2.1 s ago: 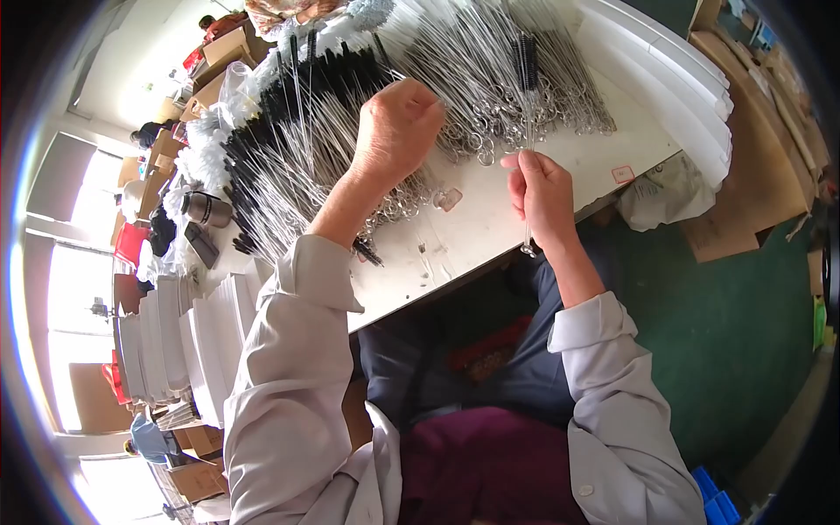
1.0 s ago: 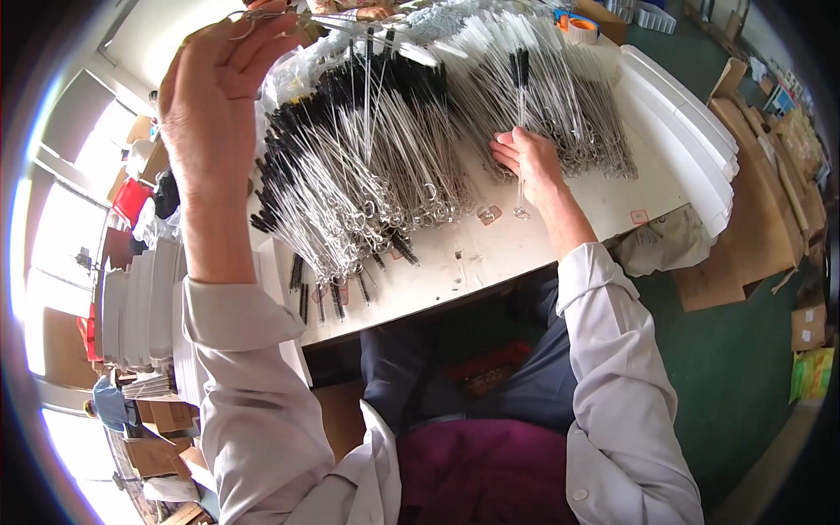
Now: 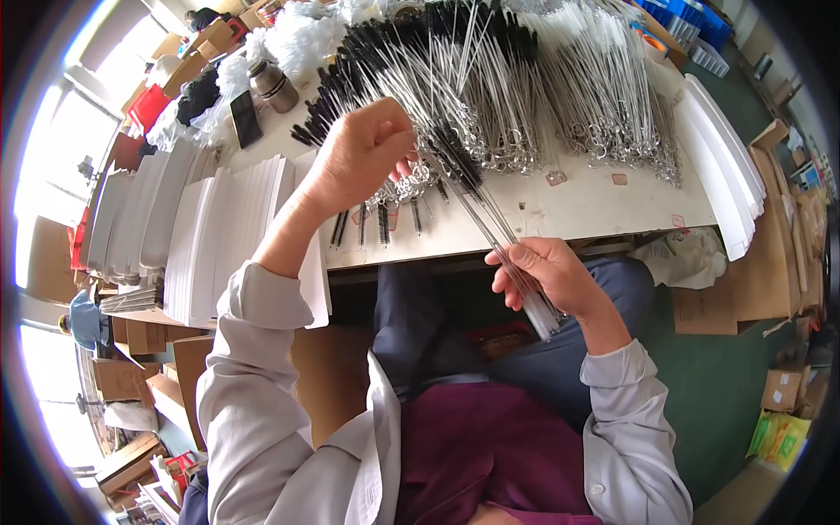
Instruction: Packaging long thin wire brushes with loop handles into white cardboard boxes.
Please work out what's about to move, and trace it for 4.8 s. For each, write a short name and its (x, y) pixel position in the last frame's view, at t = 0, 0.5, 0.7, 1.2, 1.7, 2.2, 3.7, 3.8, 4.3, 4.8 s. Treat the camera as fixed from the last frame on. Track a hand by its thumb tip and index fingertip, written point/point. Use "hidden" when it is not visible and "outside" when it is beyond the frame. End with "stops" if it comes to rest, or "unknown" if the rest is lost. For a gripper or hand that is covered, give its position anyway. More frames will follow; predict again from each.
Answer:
bunch of black-bristled wire brushes: (496, 223) (488, 240) (481, 245) (478, 262) (468, 272) (439, 310) hidden hidden (506, 303) (497, 295)
few white-bristled wire brushes: (483, 230) (476, 237) (471, 242) (470, 265) (460, 275) (431, 314) hidden hidden hidden hidden
long white cardboard box: (312, 243) (312, 243) (312, 243) (312, 235) (290, 234) (287, 207) (390, 251) (396, 265) (411, 325) (426, 334)
left hand: (411, 136)/(408, 140) (411, 202)/(415, 196) (408, 235)/(406, 222) (328, 250)/(295, 254) (284, 241)/(310, 248) (311, 206)/(316, 185) (455, 335)/(447, 316) (455, 344)/(453, 317) (452, 332)/(460, 299) (468, 331)/(460, 301)
right hand: (513, 246)/(492, 265) (509, 262)/(493, 280) (508, 268)/(497, 284) (505, 285)/(501, 299) (501, 295)/(497, 312) (478, 331)/(477, 356) (476, 278)/(488, 292) (482, 284)/(496, 295) (507, 283)/(524, 276) (510, 276)/(505, 279)

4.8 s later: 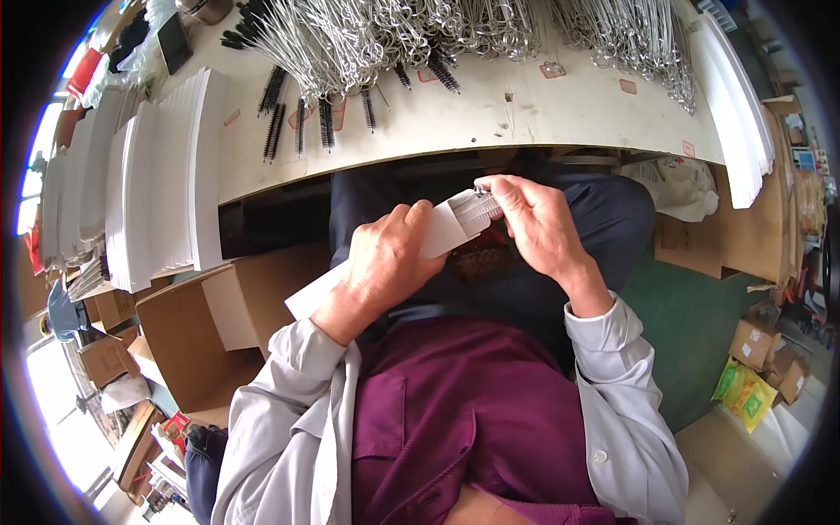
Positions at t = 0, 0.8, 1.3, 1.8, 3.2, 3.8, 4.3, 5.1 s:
left hand: (439, 250)/(428, 213) (437, 253)/(431, 213) (445, 255)/(436, 220) (452, 256)/(434, 224) (450, 256)/(434, 220) (448, 250)/(430, 217) (444, 246)/(424, 206) (456, 252)/(440, 198)
right hand: (494, 185)/(485, 188) (490, 191)/(493, 173) (472, 224)/(474, 216) (468, 231)/(469, 192) (474, 214)/(491, 199) (451, 228)/(456, 210) (465, 233)/(478, 195) (470, 225)/(459, 209)

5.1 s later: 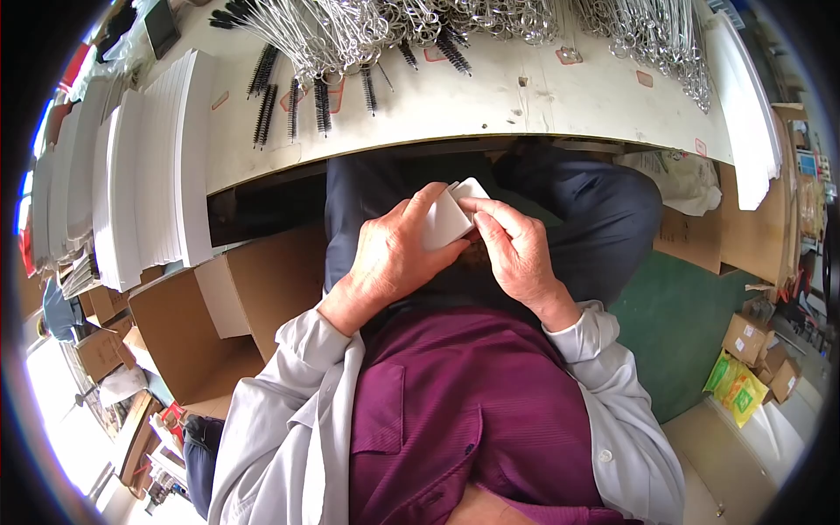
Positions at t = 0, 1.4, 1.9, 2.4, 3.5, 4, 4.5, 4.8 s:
long white cardboard box: (404, 249) (407, 259) (408, 259) (404, 258) (243, 228) (114, 186) (117, 178) (117, 178)
left hand: (460, 242)/(445, 185) (460, 241)/(439, 191) (459, 246)/(440, 206) (454, 238)/(434, 197) (264, 220)/(252, 202) (135, 155)/(124, 156) (233, 128)/(217, 111) (248, 115)/(234, 102)
right hand: (477, 216)/(464, 197) (449, 210)/(453, 211) (457, 203)/(463, 219) (445, 229)/(449, 193) (487, 133)/(487, 117) (497, 107)/(495, 103) (507, 112)/(505, 110) (687, 130)/(696, 125)

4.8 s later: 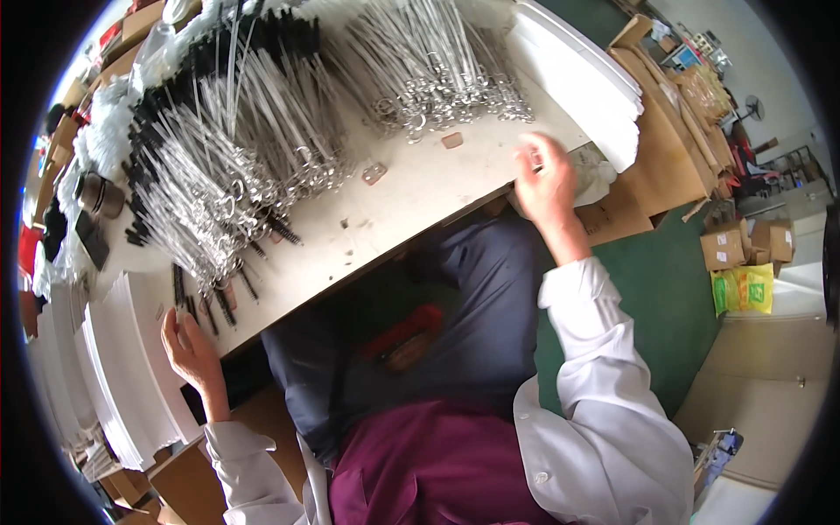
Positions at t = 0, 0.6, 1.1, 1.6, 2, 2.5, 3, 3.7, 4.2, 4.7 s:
long white cardboard box: hidden (569, 84) (568, 84) (572, 82) (637, 52) (306, 333) (297, 321) stops
left hand: (183, 317)/(169, 308) (183, 318)/(173, 312) (184, 318)/(174, 311) (188, 314)/(177, 308) (197, 328)/(184, 317) (375, 341)/(364, 289) (334, 324)/(319, 271) (336, 323)/(325, 274) (331, 322)/(328, 284) (346, 322)/(333, 275)
right hand: (516, 152)/(523, 139) (598, 142)/(610, 116) (601, 145)/(613, 120) (605, 140)/(618, 117) (621, 131)/(646, 108) (414, 321)/(380, 283) (397, 291)/(388, 258) (371, 300)/(374, 277) (373, 288)/(369, 302) (366, 312)/(347, 266)

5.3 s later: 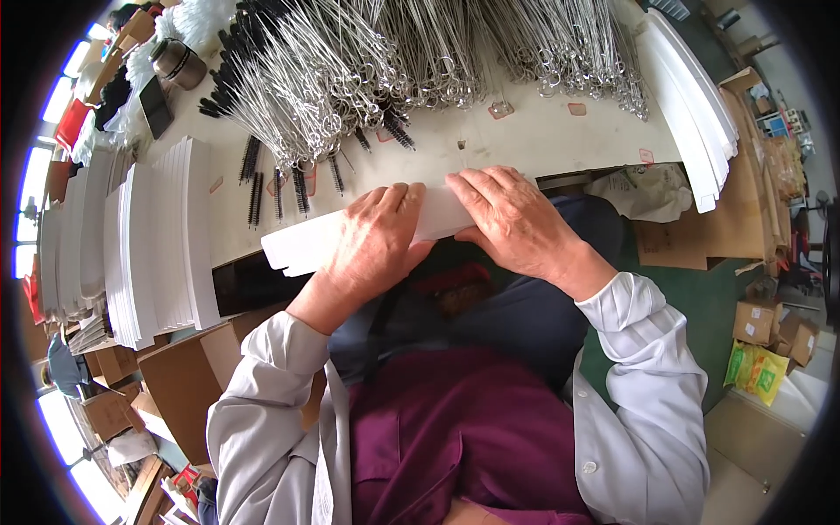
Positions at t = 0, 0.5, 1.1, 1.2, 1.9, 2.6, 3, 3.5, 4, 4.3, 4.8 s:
long white cardboard box: (404, 220) (416, 168) (421, 184) (421, 186) (421, 188) (431, 186) (430, 184) (419, 238) (371, 294) (379, 295) (389, 310)
left hand: (423, 242)/(419, 186) (419, 196)/(408, 144) (431, 206)/(413, 155) (430, 205)/(414, 156) (364, 225)/(371, 178) (355, 230)/(362, 187) (347, 230)/(356, 189) (314, 289)/(324, 253) (418, 289)/(394, 250) (421, 291)/(393, 250) (436, 304)/(414, 251)
right hand: (466, 229)/(457, 178) (495, 172)/(484, 131) (481, 194)/(475, 144) (466, 197)/(458, 147) (480, 195)/(475, 150) (411, 223)/(398, 177) (524, 183)/(521, 136) (521, 212)/(506, 190) (440, 253)/(433, 215) (434, 276)/(440, 243) (434, 279)/(435, 282)

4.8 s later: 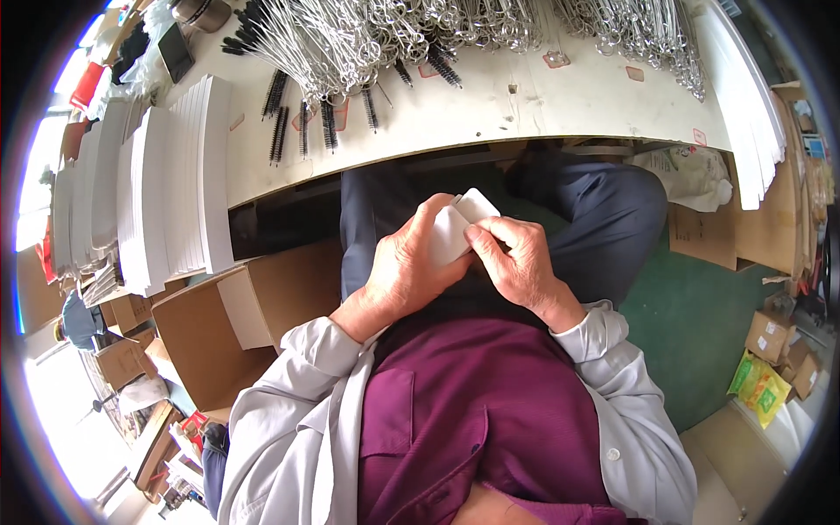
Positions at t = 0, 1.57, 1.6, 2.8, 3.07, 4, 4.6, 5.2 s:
long white cardboard box: (417, 260) (421, 264) (421, 265) (416, 261) (411, 261) (253, 155) (253, 142) (253, 142)
left hand: (468, 257)/(450, 199) (470, 247)/(449, 215) (470, 247)/(449, 216) (459, 244)/(439, 207) (457, 242)/(436, 206) (265, 95)/(239, 113) (321, 74)/(312, 80) (316, 62)/(309, 80)
right hand: (470, 231)/(470, 233) (459, 222)/(462, 221) (461, 222)/(464, 222) (450, 244)/(451, 206) (447, 240)/(444, 208) (510, 109)/(511, 101) stops

